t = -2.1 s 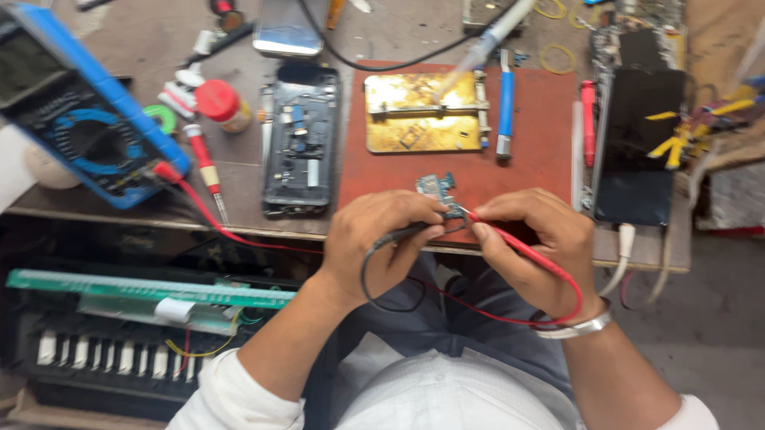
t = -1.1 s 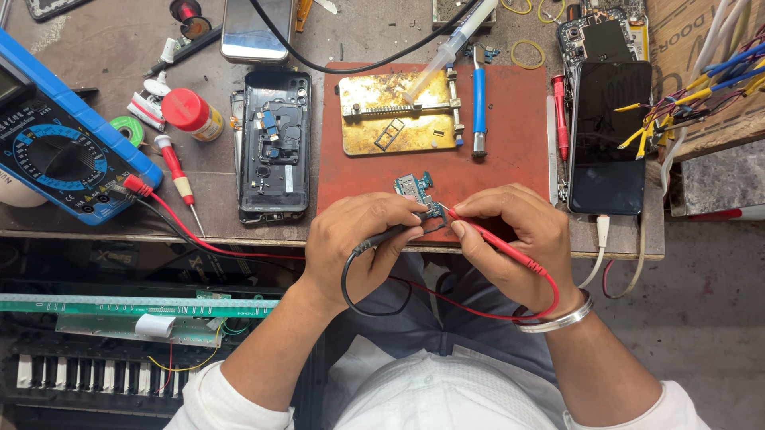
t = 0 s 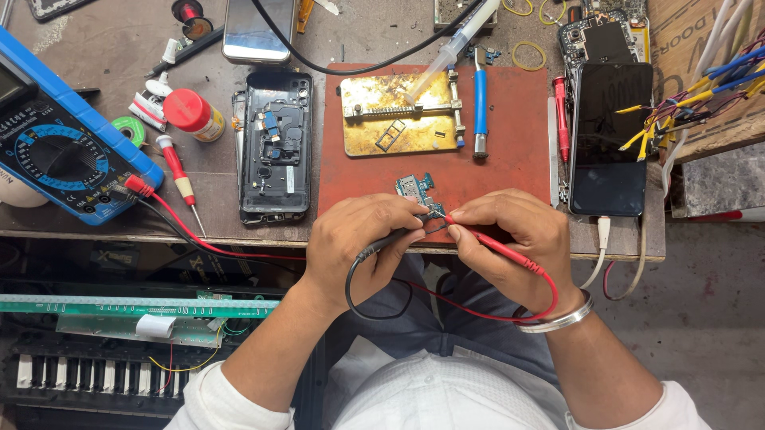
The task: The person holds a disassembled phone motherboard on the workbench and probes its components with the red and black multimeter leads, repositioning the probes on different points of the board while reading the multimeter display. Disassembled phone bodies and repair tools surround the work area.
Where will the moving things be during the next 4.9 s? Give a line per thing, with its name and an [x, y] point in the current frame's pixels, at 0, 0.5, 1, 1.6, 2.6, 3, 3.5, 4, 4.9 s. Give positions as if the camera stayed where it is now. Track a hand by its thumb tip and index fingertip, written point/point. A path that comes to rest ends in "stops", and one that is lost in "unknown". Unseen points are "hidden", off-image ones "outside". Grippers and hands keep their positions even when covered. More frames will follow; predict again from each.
red multimeter probe: [494, 245] [494, 246] [494, 247] [496, 240] [499, 231] stops

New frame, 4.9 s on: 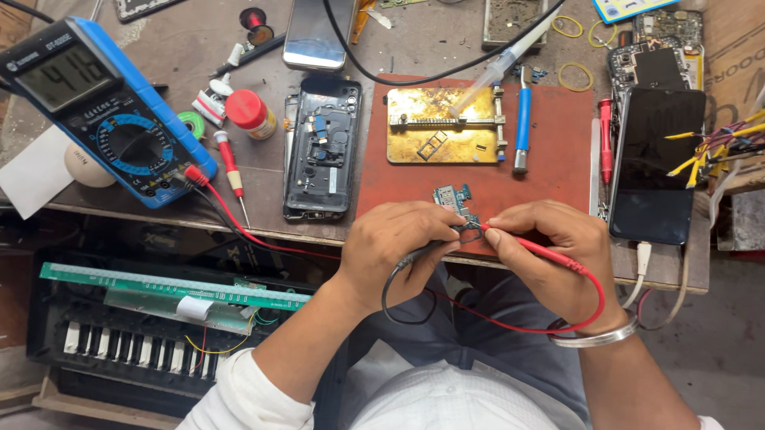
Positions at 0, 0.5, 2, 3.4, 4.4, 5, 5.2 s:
right hand: [495, 233]/[498, 223] [496, 234]/[498, 224] [494, 232]/[497, 223] [499, 234]/[503, 226] [503, 231]/[515, 207] [504, 229]/[504, 218] [498, 230]/[500, 220]

